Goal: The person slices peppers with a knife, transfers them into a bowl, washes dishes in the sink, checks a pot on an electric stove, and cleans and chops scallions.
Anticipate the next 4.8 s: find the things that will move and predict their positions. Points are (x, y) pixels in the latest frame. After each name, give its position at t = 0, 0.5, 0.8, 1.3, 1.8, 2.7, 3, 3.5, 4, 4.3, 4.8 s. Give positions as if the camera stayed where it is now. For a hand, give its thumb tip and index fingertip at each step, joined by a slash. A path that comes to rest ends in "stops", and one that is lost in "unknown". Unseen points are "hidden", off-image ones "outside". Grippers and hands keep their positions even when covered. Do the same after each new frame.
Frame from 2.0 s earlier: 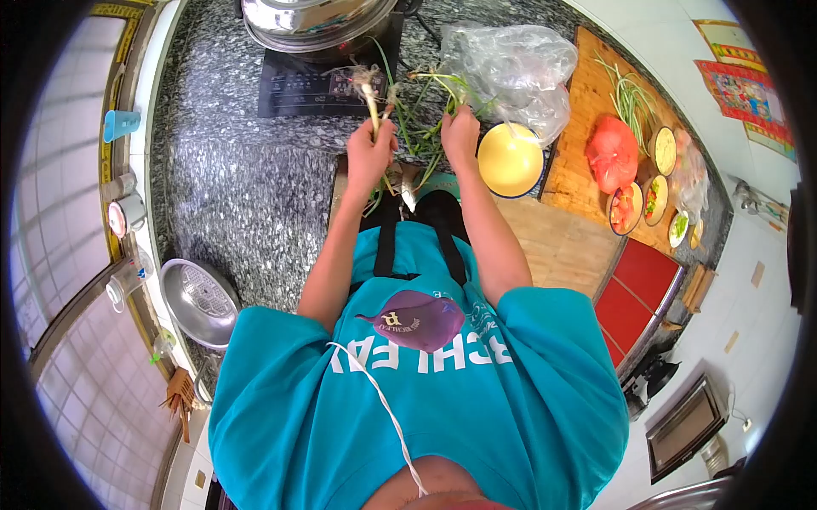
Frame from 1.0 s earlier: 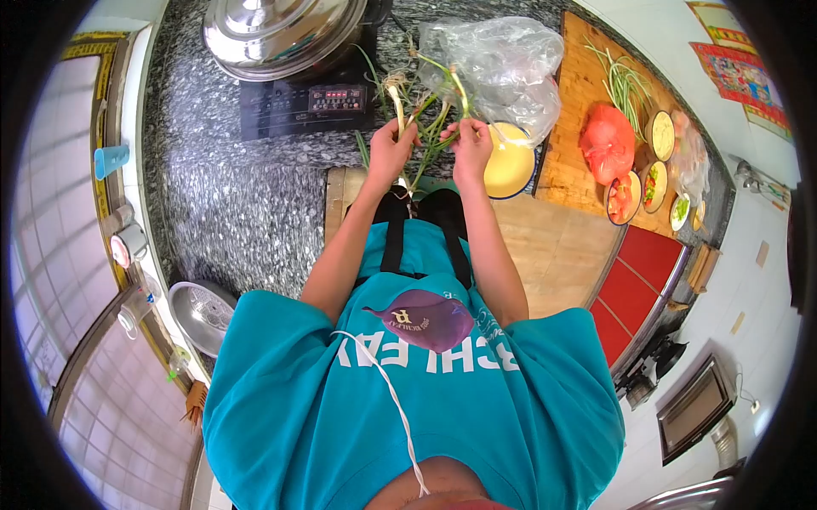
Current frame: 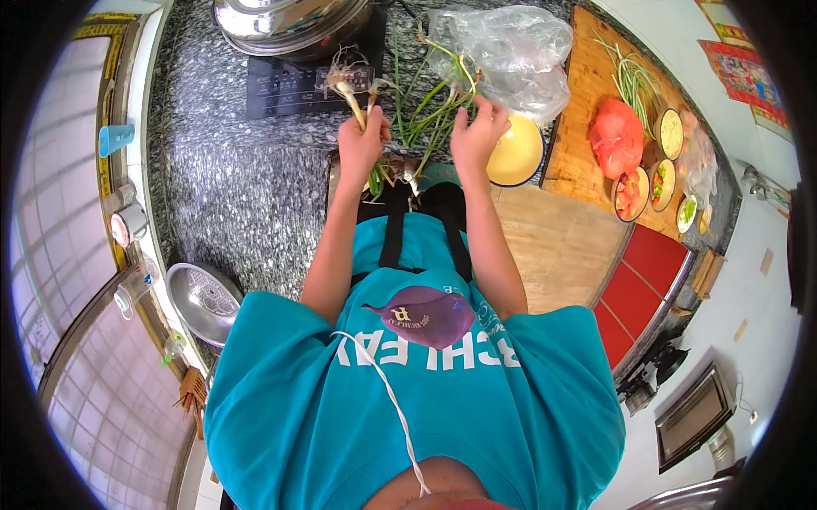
bunch of scallions: (364, 127) (381, 120) (391, 116) (389, 105) (372, 121) (494, 178) (568, 270) (608, 306) (637, 284) (649, 279) (662, 266)
thin bent scallion: (467, 76) (462, 53) (462, 53) (462, 53) (462, 53) (462, 53) (462, 53) hidden hidden hidden hidden
leafy scallion with white bulb: (437, 115) (442, 115) (445, 104) (458, 79) (492, 67) (539, 213) (576, 276) (610, 314) (636, 294) hidden hidden
left hand: (379, 108)/(386, 127) (396, 114)/(398, 132) (407, 108)/(407, 122) (407, 92)/(415, 98) (391, 105)/(402, 127) (525, 140)/(542, 154) (599, 253)/(599, 251) (630, 291)/(626, 293) (656, 270)/(652, 271) (661, 260)/(658, 262) (672, 256)/(669, 259)
right hand: (471, 108)/(481, 98) (442, 104)/(455, 110) (447, 92)/(454, 99) (462, 71)/(461, 76) (515, 84)/(506, 78) (568, 198)/(561, 189) (595, 261)/(597, 256) (609, 325)/(613, 319) (624, 307)/(626, 307) (642, 299)/(645, 297) (657, 280)/(658, 279)

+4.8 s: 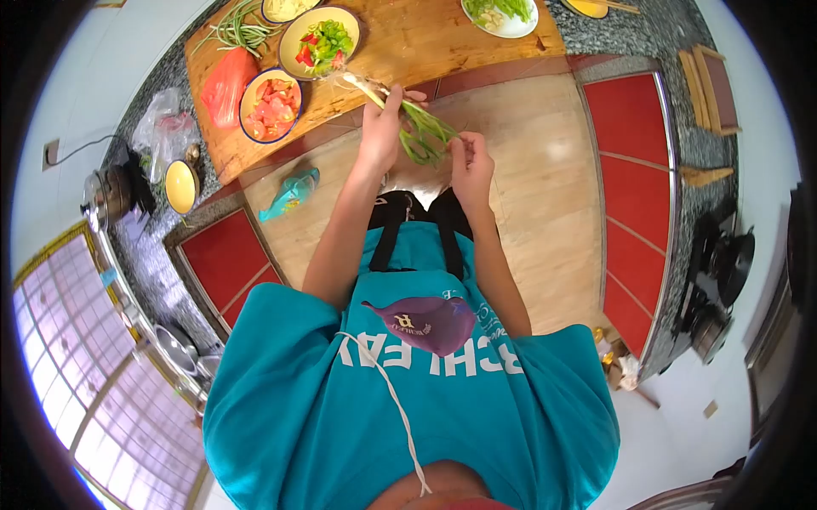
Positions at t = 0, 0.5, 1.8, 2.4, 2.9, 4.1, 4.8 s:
bunch of scallions: (411, 117) (422, 140) (328, 354) (306, 398) (270, 415) (261, 431) (261, 430)
left hand: (395, 87)/(415, 94) (418, 90)/(425, 112) (316, 347)/(323, 345) (293, 395)/(299, 392) (261, 412)/(264, 408) (256, 428)/(260, 425) (256, 427)/(259, 424)
right hand: (452, 142)/(455, 139) (480, 118)/(479, 104) (304, 327)/(306, 325) (274, 399)/(270, 395) (241, 406)/(243, 404) (250, 430)/(249, 429) (251, 428)/(250, 428)

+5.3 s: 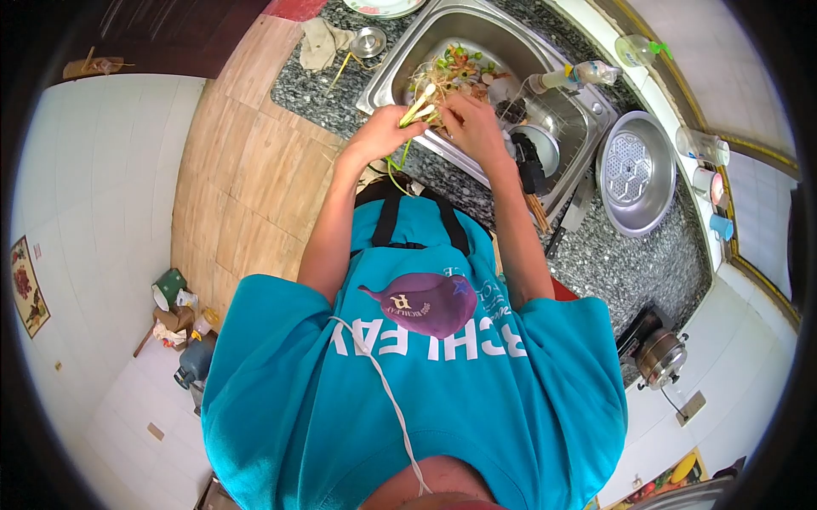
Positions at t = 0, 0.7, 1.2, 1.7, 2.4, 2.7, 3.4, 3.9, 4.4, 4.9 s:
bunch of scallions: (403, 127) (391, 120) (395, 120) (393, 118) (411, 128) (406, 138) (426, 142) (436, 149) stops
left hand: (425, 128)/(418, 129) (408, 92)/(411, 101) (408, 89)/(408, 97) (407, 90)/(403, 98) (432, 122)/(439, 123) (409, 96)/(432, 105) (394, 108)/(401, 111) (435, 138)/(438, 130) (447, 129)/(446, 124) (420, 95)/(420, 102)
right hand: (444, 113)/(448, 110) (437, 111)/(438, 112) (437, 123)/(436, 126) (456, 137)/(460, 132) (430, 97)/(425, 102) (476, 95)/(456, 94) (518, 125)/(510, 118) (513, 114)/(515, 121) (502, 103)/(486, 102) (463, 120)/(456, 122)

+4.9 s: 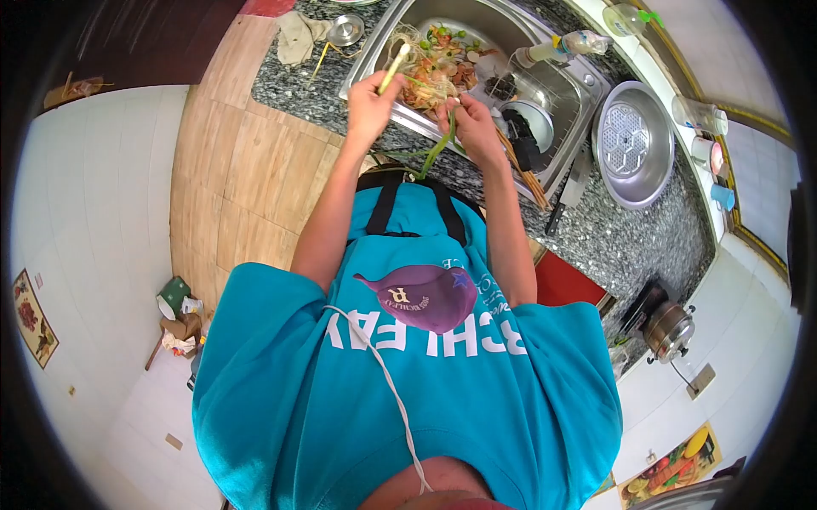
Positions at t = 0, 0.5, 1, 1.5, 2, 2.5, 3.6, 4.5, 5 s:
bunch of scallions: (428, 127) (414, 148) (420, 115) (420, 119) (416, 121) (400, 126) (407, 131) (396, 134) (384, 138)
left hand: (402, 79)/(403, 85) (333, 63)/(341, 67) (425, 87)/(421, 103) (423, 102)/(425, 97) (416, 107)/(415, 104) (368, 108)/(373, 99) (390, 113)/(391, 133) (343, 103)/(349, 123) (352, 85)/(370, 86)
right hand: (450, 100)/(442, 103) (492, 103)/(481, 107) (427, 89)/(424, 91) (428, 89)/(428, 97) (462, 82)/(457, 91) (497, 91)/(488, 97) (462, 80)/(454, 86) (481, 78)/(474, 88) (457, 84)/(457, 80)

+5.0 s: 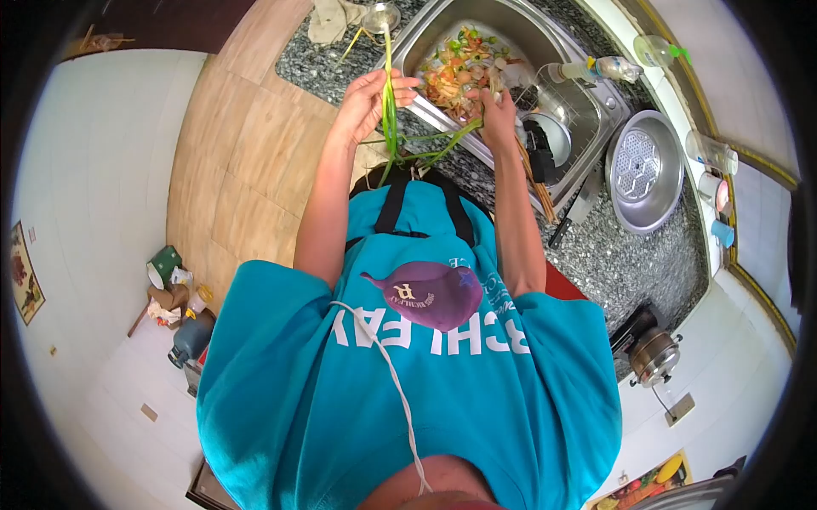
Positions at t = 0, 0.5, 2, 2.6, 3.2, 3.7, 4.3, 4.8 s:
bunch of scallions: (408, 130) (428, 131) (459, 375) (522, 301) (516, 252) (524, 261) (511, 389) (462, 437)
cleaver with black handle: (578, 205) (578, 205) (578, 205) (578, 205) (578, 205) (583, 220) (498, 401) (435, 444)
left hand: (385, 73)/(403, 76) (427, 76)/(428, 86) (456, 378)/(459, 374) (520, 302)/(522, 297) (529, 251)/(526, 254) (537, 262)/(530, 268) (511, 395)/(504, 390) (458, 442)/(460, 437)
right hand: (486, 89)/(487, 85) (500, 100)/(489, 104) (476, 390)/(478, 377) (562, 305)/(557, 293) (566, 240)/(584, 240) (567, 249)/(584, 244) (480, 404)/(478, 405) (428, 443)/(425, 440)

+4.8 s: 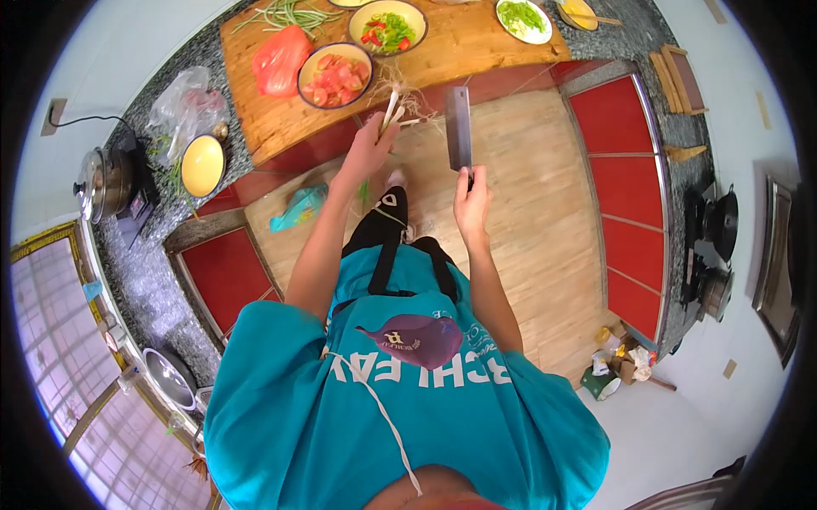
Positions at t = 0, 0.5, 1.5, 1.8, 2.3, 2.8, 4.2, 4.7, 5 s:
bunch of scallions: (379, 138) (444, 63) (453, 60) (450, 68) (452, 72) (454, 69) (446, 70) (439, 81) (431, 86)
cleaver with black handle: (460, 135) (500, 56) (481, 43) (481, 33) (489, 50) (478, 50) (504, 54) (498, 37) (498, 37)
left hand: (396, 128)/(389, 133) (455, 49)/(450, 57) (458, 46)/(455, 52) (455, 53)/(452, 64) (461, 54)/(458, 70) (460, 53)/(456, 67) (457, 58)/(447, 68) (455, 67)/(445, 73) (447, 72)/(437, 79)
right hand: (464, 170)/(466, 174) (511, 81)/(515, 89) (502, 64)/(505, 62) (498, 51)/(501, 53) (516, 66)/(521, 67) (502, 65)/(506, 68) (516, 68)/(517, 76) (484, 44)/(490, 32) (448, 37)/(455, 26)

